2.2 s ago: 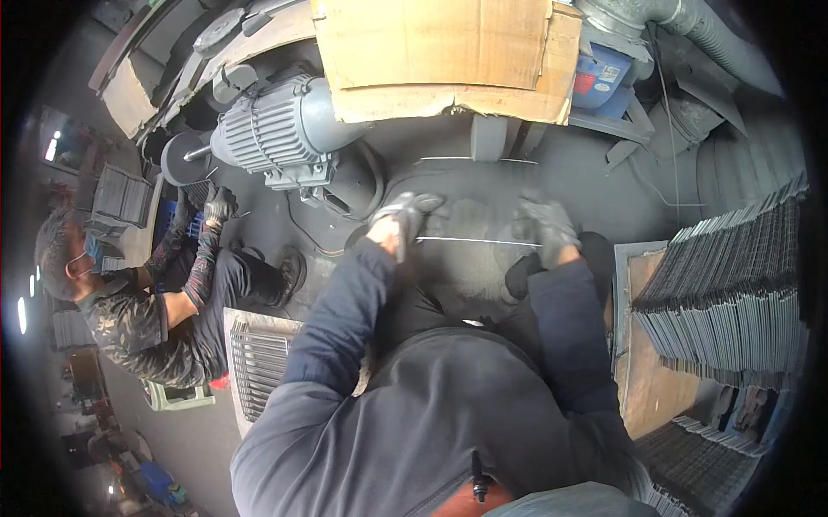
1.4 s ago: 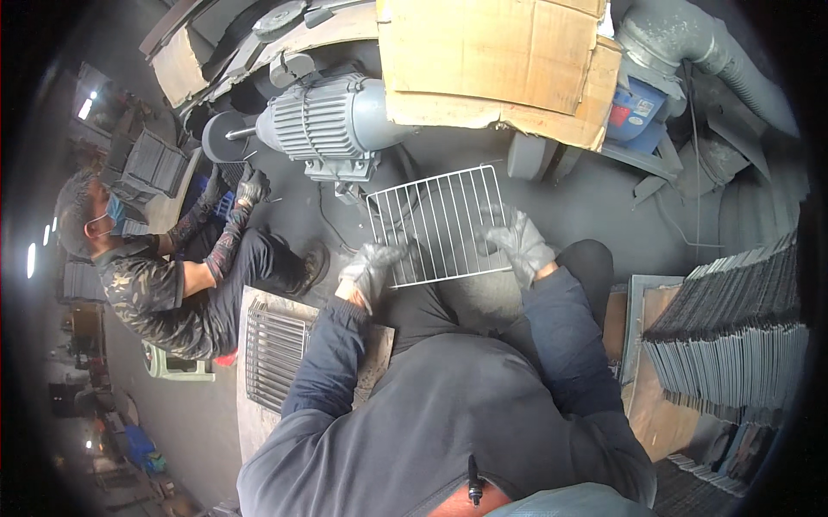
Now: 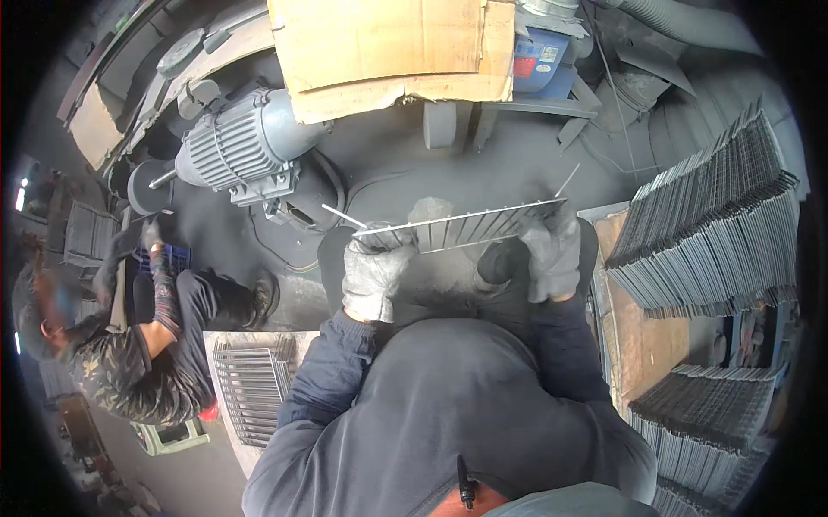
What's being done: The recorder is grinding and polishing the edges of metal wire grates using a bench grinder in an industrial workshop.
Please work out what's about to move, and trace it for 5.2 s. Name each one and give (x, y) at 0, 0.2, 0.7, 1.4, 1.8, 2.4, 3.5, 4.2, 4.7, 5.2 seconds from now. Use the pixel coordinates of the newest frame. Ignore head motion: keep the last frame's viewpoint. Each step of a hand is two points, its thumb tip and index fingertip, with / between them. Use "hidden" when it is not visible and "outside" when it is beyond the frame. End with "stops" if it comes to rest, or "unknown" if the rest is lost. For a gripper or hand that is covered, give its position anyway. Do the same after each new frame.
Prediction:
metal wire grate: hidden hidden hidden hidden hidden hidden (261, 401) (254, 384) (367, 283) (474, 196)
left hand: (407, 244)/(403, 238) (421, 238)/(409, 233) (411, 238)/(401, 223) (435, 242)/(433, 234) (428, 247)/(424, 240) (424, 255)/(423, 247) (204, 385)/(203, 390) (195, 359)/(188, 360) (389, 219)/(381, 207) (442, 194)/(439, 196)
right hand: (523, 219)/(535, 190) (523, 224)/(519, 208) (528, 219)/(537, 190) unknown

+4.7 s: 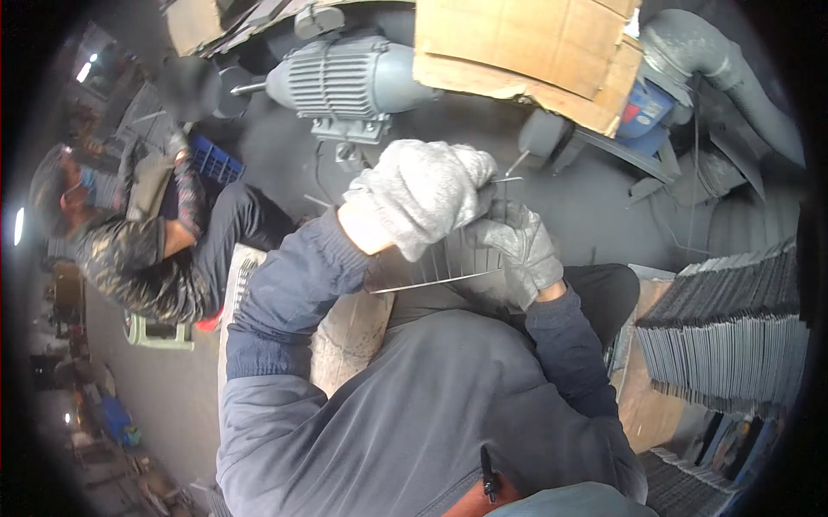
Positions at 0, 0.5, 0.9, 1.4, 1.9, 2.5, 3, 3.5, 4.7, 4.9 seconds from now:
metal wire grate: (433, 243) (547, 210) (529, 218) (533, 205) (507, 195) (496, 194) (489, 192) (503, 195) (508, 198) (494, 194)
left hand: (483, 189)/(478, 177) (522, 196)/(518, 197) (499, 206)/(495, 212) (506, 187)/(506, 194) (482, 179)/(479, 184) (470, 181)/(469, 187) (468, 178)/(465, 186) (474, 177)/(471, 182) (471, 183)/(472, 180) (457, 198)/(460, 200)
right hand: (485, 228)/(486, 210) (583, 217)/(576, 219) (561, 223)/(563, 218) (572, 198)/(570, 201) (549, 190)/(548, 192) (540, 188)/(540, 191) (538, 186)/(536, 189) (545, 188)/(543, 192) (548, 185)/(550, 190) (543, 180)/(540, 182)

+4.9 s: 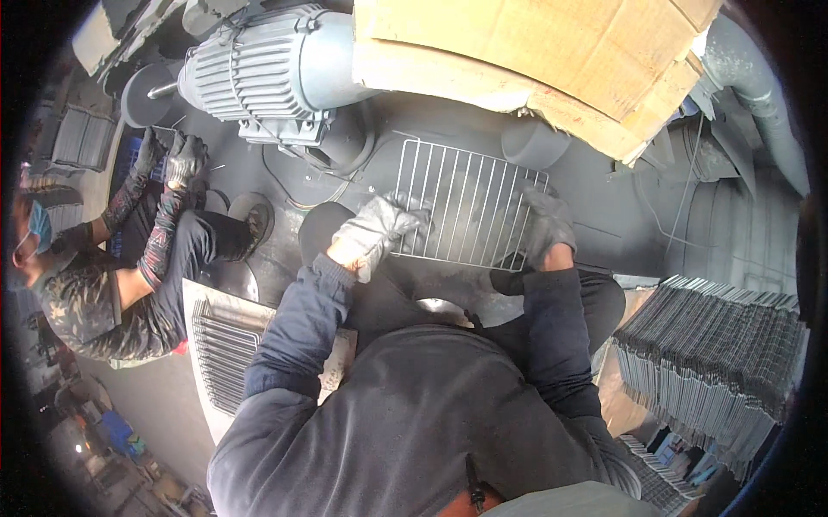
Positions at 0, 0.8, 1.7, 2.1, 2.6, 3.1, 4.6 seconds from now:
metal wire grate: (467, 204) (463, 207) (445, 265) (552, 258) (490, 245) (517, 233) (526, 228)
left hand: (420, 216)/(424, 210) (415, 219)/(424, 213) (376, 284)/(379, 266) (427, 303)/(426, 242) (437, 234)/(439, 233) (460, 221)/(466, 215) (478, 215)/(485, 213)
right hand: (528, 187)/(523, 185) (523, 238)/(528, 223) (468, 287)/(530, 232) (603, 308)/(599, 270) (568, 252)/(585, 228) (567, 229)/(564, 228) (576, 216)/(579, 208)

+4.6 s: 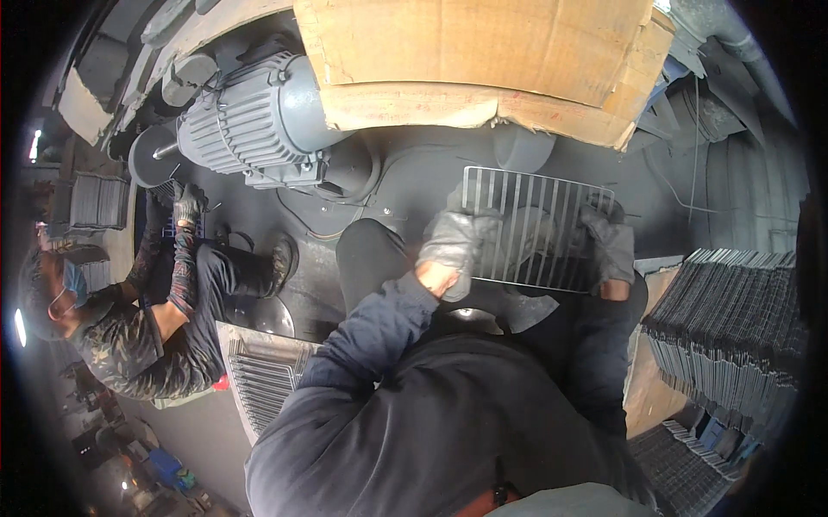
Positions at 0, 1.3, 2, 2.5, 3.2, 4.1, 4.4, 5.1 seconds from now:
metal wire grate: (534, 230) (492, 220) (387, 254) (488, 308) (506, 320) (498, 313) hidden hidden
left hand: (484, 225)/(491, 221) (441, 227)/(451, 219) (343, 275)/(331, 253) (430, 309)/(420, 286) (448, 314)/(436, 303) (442, 292)/(423, 277) (458, 268)/(450, 247) (457, 272)/(451, 258)
right hand: (582, 209)/(586, 199) (543, 226)/(544, 217) (448, 267)/(447, 243) (551, 327)/(561, 292) (601, 327)/(623, 276) (569, 339)/(596, 280) unknown

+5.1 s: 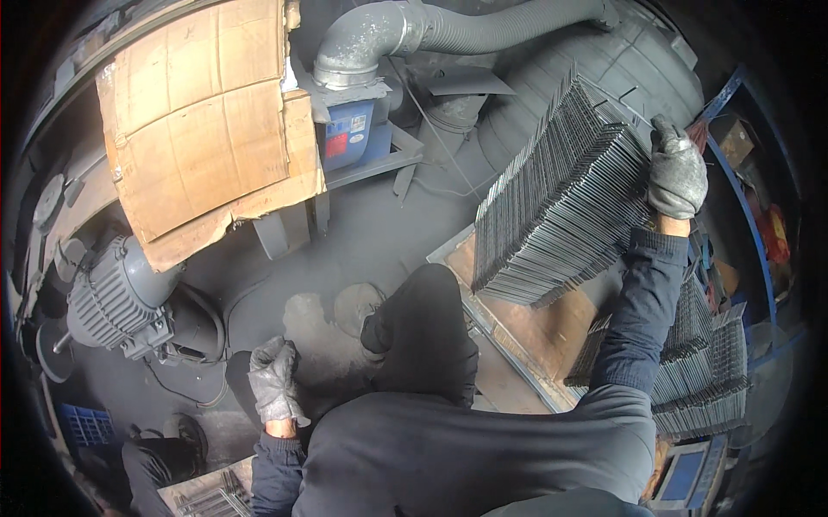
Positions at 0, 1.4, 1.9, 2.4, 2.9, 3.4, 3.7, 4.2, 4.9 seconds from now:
metal wire grate: (631, 119) (613, 131) hidden hidden hidden hidden hidden hidden hidden
metal wire grate: hidden hidden hidden (186, 505) (221, 513) (218, 402) (288, 308) (298, 294) (268, 311)
left hand: (285, 348)/(279, 342) (299, 366)/(293, 359) (304, 362)/(300, 360) (202, 428)/(193, 422) outside (195, 396)/(179, 371) (250, 319)/(238, 315) (268, 306)/(272, 308) (244, 319)/(249, 325)
right hand: (660, 139)/(654, 119) (625, 135)/(633, 127) (564, 205)/(585, 177) (337, 307)/(341, 293) (344, 298)/(339, 307) (267, 361)/(257, 337) (325, 280)/(327, 284) (336, 272)/(337, 277) (311, 285)/(311, 285)

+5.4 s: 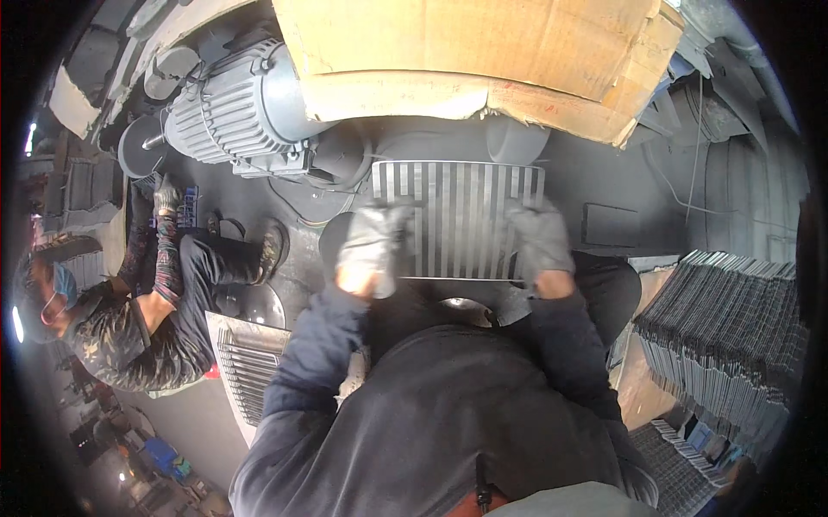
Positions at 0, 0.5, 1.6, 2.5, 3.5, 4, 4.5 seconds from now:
metal wire grate: (457, 220) (496, 219) (569, 245) (522, 246) (506, 221) (464, 219) (448, 221)
left hand: (415, 208)/(420, 209) (447, 221)/(454, 208) (533, 224)/(543, 209) (450, 242)/(454, 234) (458, 223)/(463, 220) (409, 224)/(420, 213) (401, 218)/(405, 223)
right hand: (518, 208)/(515, 211) (555, 209)/(549, 206) (632, 251)/(632, 229) (585, 279)/(621, 256) (559, 220)/(556, 219) (519, 210)/(516, 205) (501, 204)/(500, 201)

